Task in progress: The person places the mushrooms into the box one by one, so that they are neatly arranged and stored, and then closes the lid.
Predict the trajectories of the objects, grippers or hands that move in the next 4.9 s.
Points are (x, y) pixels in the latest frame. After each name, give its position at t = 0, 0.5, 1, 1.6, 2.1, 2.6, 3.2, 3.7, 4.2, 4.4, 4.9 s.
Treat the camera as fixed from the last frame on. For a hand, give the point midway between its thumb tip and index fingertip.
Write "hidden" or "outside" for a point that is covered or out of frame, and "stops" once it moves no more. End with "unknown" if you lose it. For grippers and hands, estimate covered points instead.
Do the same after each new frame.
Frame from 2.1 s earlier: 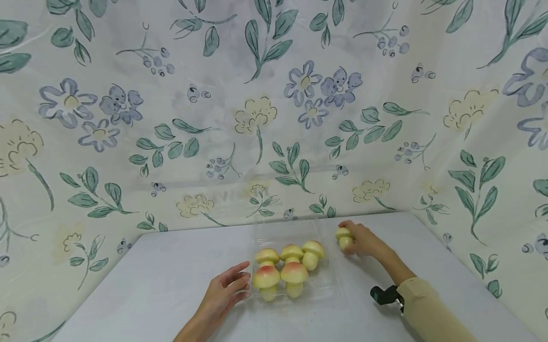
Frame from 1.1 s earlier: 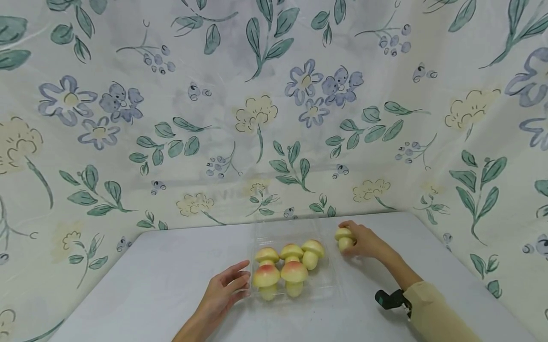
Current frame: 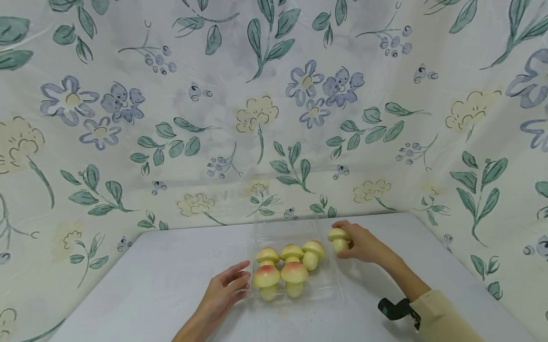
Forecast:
pale yellow toy mushroom: (339, 239) (337, 238) (336, 238) (333, 240) (324, 249) (317, 259) (316, 263) (315, 266) (315, 267) (315, 268) (315, 275)
right hand: (321, 240) (319, 239) (318, 239) (314, 242) (307, 250) (300, 260) (299, 263) (301, 263) (302, 263) (303, 262) (305, 267)

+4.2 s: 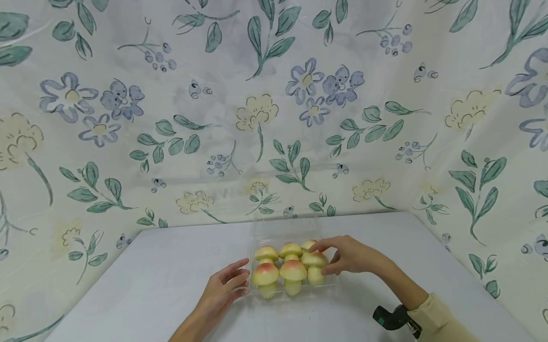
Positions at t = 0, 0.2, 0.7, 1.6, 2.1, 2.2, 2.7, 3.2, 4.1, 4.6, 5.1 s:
right hand: (301, 261) (302, 260) (304, 265) (306, 252) (313, 240) (314, 239) (311, 235) (309, 228) (307, 223) (307, 221) (307, 217)

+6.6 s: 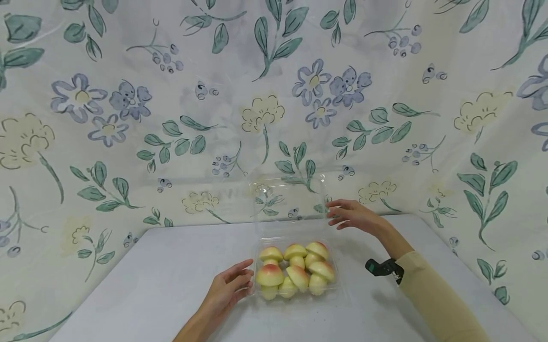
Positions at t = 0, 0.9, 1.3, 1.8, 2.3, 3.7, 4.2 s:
pale yellow toy mushroom: (321, 276) (321, 276) (321, 276) (321, 276) (321, 276) (316, 265) (316, 264)
right hand: (314, 208) (320, 207) (322, 214) (323, 226) (322, 233) (317, 244) (318, 249)

